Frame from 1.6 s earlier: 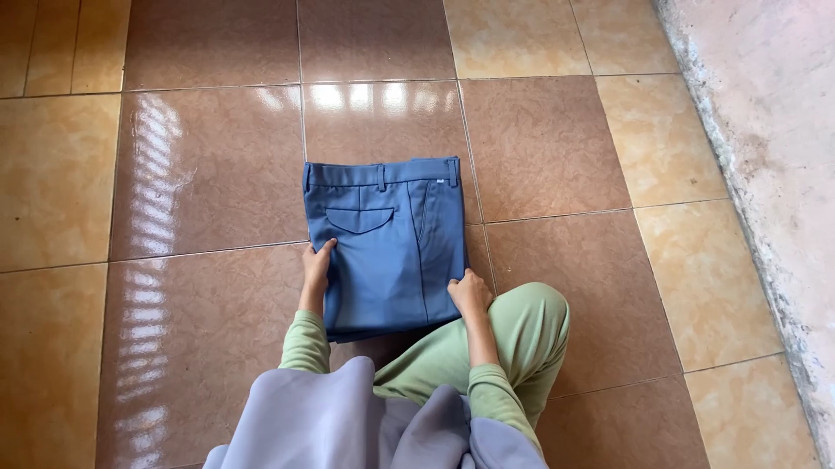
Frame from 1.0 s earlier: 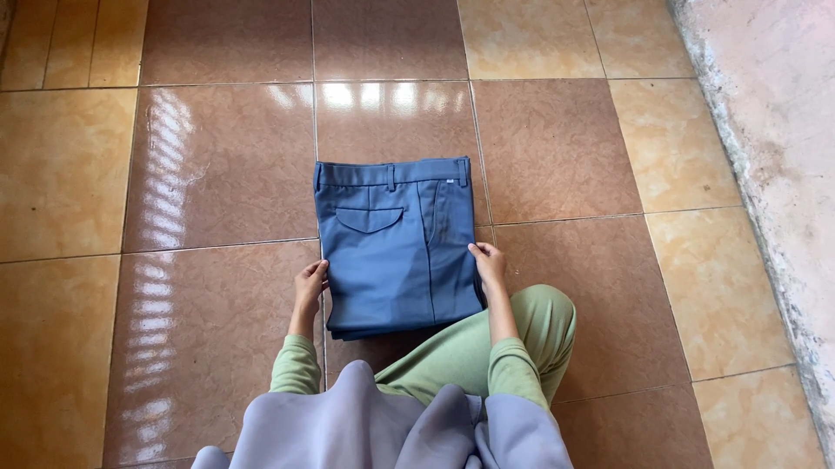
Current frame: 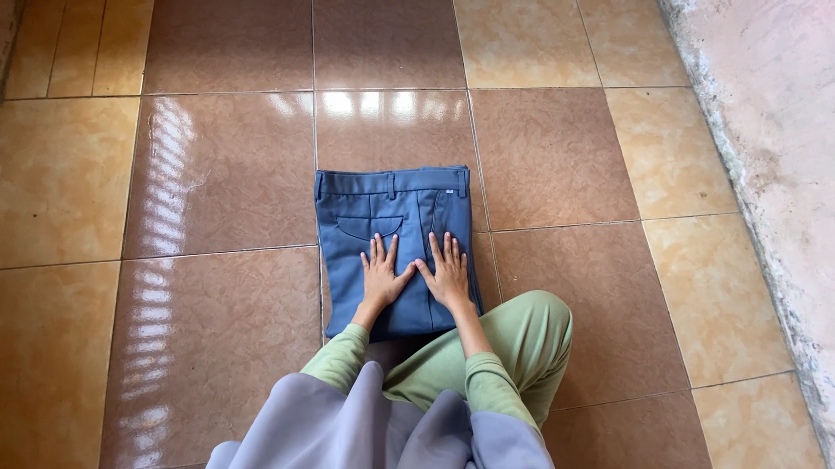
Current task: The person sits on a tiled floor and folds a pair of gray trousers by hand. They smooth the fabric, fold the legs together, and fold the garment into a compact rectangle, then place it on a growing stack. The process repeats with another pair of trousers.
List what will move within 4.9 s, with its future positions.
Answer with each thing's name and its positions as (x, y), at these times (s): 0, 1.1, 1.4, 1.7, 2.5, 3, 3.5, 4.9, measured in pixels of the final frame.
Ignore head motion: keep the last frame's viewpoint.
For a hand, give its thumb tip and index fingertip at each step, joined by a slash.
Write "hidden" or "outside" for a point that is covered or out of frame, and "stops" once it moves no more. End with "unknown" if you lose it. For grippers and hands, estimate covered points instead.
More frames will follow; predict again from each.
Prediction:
left hand: (415, 265)/(397, 235) (548, 270)/(552, 240) (640, 335)/(655, 307) (702, 425)/(724, 398) outside outside outside outside
right hand: (417, 260)/(431, 233) (588, 286)/(617, 271) (679, 369)/(718, 367) outside outside outside outside outside

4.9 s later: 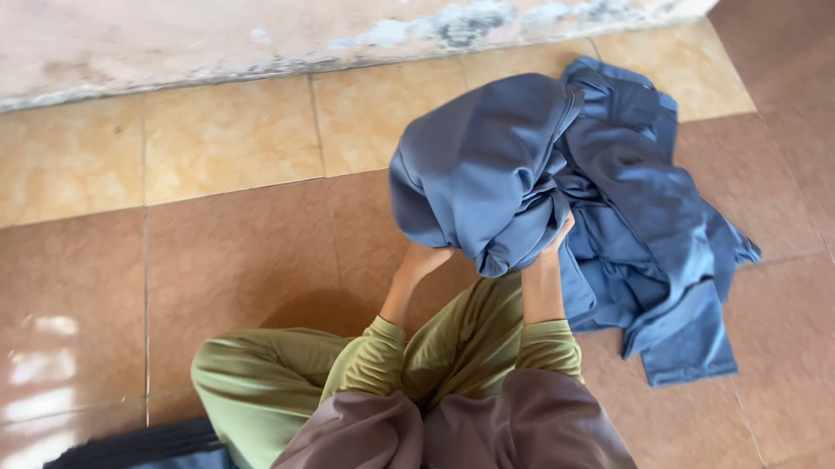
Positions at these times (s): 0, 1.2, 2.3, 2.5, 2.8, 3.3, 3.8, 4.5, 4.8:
blue-gray trousers with red label: (483, 172) (358, 245) (362, 262) (372, 254) (376, 254) (373, 254) (377, 256) (381, 255) (384, 255)
left hand: (442, 257)/(411, 231) (334, 258)/(292, 258) (345, 284)/(334, 278) (346, 282)/(338, 278) (344, 287)/(341, 284) (352, 298)/(351, 293) (354, 249)/(338, 254) (353, 292)/(346, 288) (338, 292)/(320, 288)
right hand: (509, 222)/(519, 201) (434, 257)/(435, 251) (366, 231)/(364, 227) (417, 230)/(419, 212) (407, 250)/(411, 237) (381, 266)/(392, 237) (406, 237)/(410, 229) (410, 269)/(397, 247) (418, 256)/(415, 248)

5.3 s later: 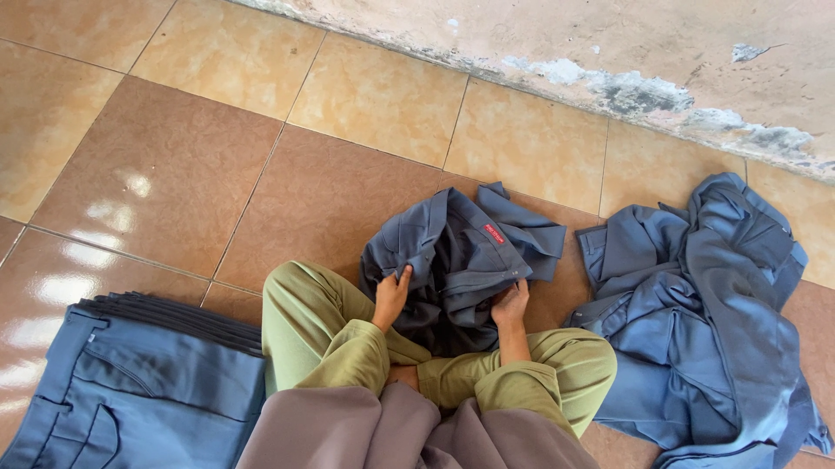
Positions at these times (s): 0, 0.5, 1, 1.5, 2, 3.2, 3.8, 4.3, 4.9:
blue-gray trousers with red label: (457, 267) (456, 257) (446, 257) (440, 256) (435, 240) (419, 233) (553, 166) (476, 233) (476, 231)
left hand: (409, 266)/(405, 285) (390, 193)/(379, 190) (431, 189)/(436, 194) (433, 203)/(424, 209) (386, 157)/(379, 157) (332, 153)/(324, 148) (348, 147)/(336, 136) (342, 227)/(324, 218) (441, 286)/(451, 260)
right hand: (519, 270)/(504, 260) (559, 214)/(555, 241) (435, 214)/(433, 202) (449, 241)/(453, 217) (485, 279)/(484, 272) (461, 300)/(462, 300) (735, 240)/(764, 217) (486, 281)/(486, 285) (493, 268)/(495, 262)

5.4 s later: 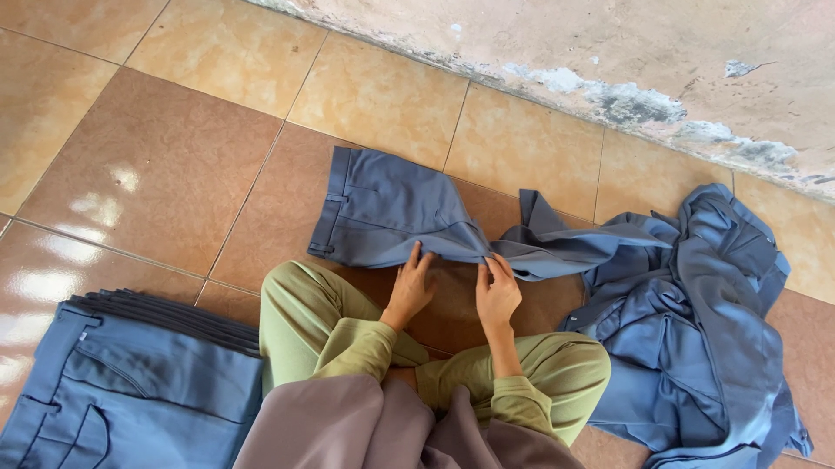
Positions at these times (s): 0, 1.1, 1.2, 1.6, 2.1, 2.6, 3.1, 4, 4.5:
blue-gray trousers with red label: (472, 237) (429, 216) (429, 216) (421, 223) (413, 221) (404, 221) (409, 230) (423, 216) (447, 115)
left hand: (434, 281)/(435, 256) (408, 196)/(415, 196) (411, 197)/(417, 198) (393, 202)/(400, 205) (389, 202)/(393, 205) (363, 191)/(368, 193) (374, 188)/(375, 188) (362, 169)/(344, 172) (324, 107)/(319, 112)
right hand: (483, 267)/(485, 259) (512, 262)/(542, 250) (499, 265)/(516, 256) (527, 228)/(525, 227) (467, 240)/(458, 225) (500, 255)/(498, 247) (507, 310)/(507, 296) (585, 277)/(588, 274) (674, 224)/(680, 208)

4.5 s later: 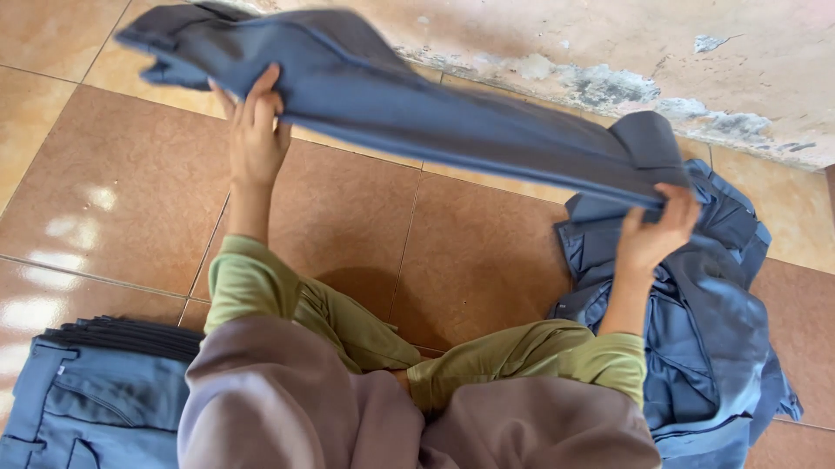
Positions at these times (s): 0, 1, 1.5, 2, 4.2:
blue-gray trousers with red label: (411, 111) (392, 205) (368, 204) (352, 204) (360, 202)
left hand: (285, 111)/(279, 116) (376, 254)/(376, 228) (337, 254)/(319, 220) (372, 278)/(372, 247) (466, 218)/(461, 204)
right hand: (648, 204)/(652, 188) (544, 265)/(539, 278) (520, 260)/(521, 268) (368, 232)/(363, 216) (532, 274)/(528, 287)

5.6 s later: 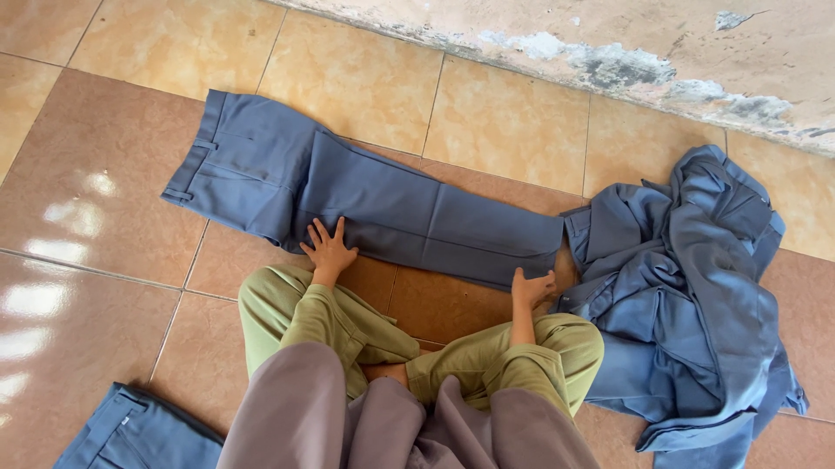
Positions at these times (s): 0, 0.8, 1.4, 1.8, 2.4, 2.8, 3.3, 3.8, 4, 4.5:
blue-gray trousers with red label: (365, 198) (362, 196) (385, 206) (372, 202) (384, 216) (383, 216) (364, 212) (349, 206) (347, 206) (370, 212)
left hand: (356, 250)/(340, 218) (353, 241)/(341, 224) (368, 262)/(366, 247) (372, 250)/(375, 246) (394, 281)/(389, 245) (405, 281)/(396, 246) (446, 254)/(435, 243) (366, 219)/(367, 204) (349, 221)/(345, 204) (385, 258)/(379, 227)
right hand: (520, 268)/(551, 272) (537, 266)/(547, 266) (601, 253)/(613, 242) (515, 265)/(522, 252) (528, 283)/(526, 274) (523, 258)/(530, 252) (443, 279)/(448, 265) (485, 261)/(493, 258) (466, 266)/(478, 259) (512, 267)/(515, 261)

